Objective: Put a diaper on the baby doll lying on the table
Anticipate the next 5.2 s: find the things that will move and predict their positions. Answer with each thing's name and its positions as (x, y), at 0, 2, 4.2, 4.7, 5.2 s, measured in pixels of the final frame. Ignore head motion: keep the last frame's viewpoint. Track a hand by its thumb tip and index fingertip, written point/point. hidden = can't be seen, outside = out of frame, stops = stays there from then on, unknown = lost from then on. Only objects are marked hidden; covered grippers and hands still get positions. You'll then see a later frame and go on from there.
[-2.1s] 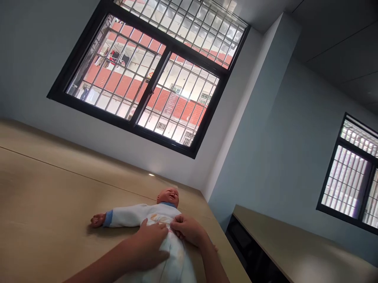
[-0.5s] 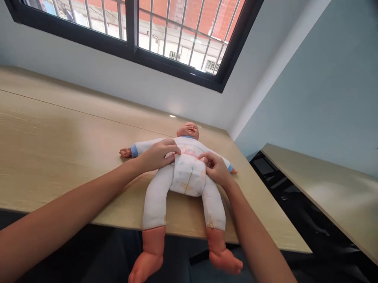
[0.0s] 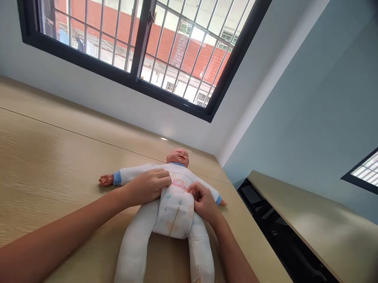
left hand: (161, 185)/(167, 190) (167, 187)/(178, 193) (163, 190)/(171, 198) (167, 204)/(171, 201) (165, 205)/(163, 206)
right hand: (188, 197)/(188, 195) (188, 194)/(181, 194) (184, 198)/(184, 196) (183, 198)/(186, 199) (180, 198)/(189, 205)

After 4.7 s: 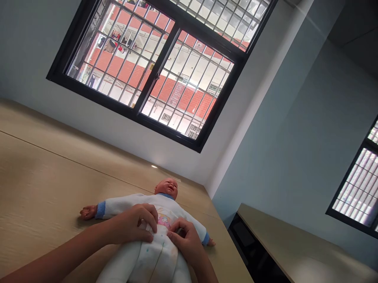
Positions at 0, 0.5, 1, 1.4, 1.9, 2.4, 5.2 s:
white printed diaper: (158, 254) (157, 256) (159, 247) (159, 243) (159, 246) (157, 250) (164, 273)
left hand: (151, 240)/(156, 236) (149, 242)/(146, 243) (153, 224)/(155, 226) (155, 215)/(154, 217) (155, 225)/(157, 220) (155, 217)/(157, 211) outside
right hand: (168, 233)/(171, 235) (165, 234)/(174, 242) (164, 220)/(172, 238) (175, 213)/(178, 223) (175, 223)/(176, 228) (170, 218)/(176, 226) (190, 222)/(181, 216)

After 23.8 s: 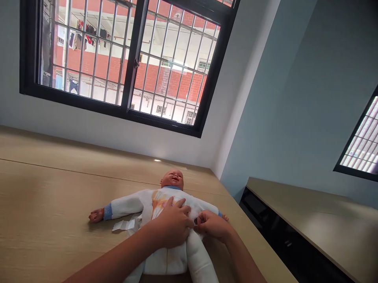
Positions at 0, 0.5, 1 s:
white printed diaper: (165, 251) (163, 250) (158, 241)
left hand: (187, 229)/(192, 231) (182, 227)/(186, 230) (177, 208)/(176, 217)
right hand: (197, 231)/(202, 227) (193, 229)/(191, 222) (189, 232)/(186, 225)

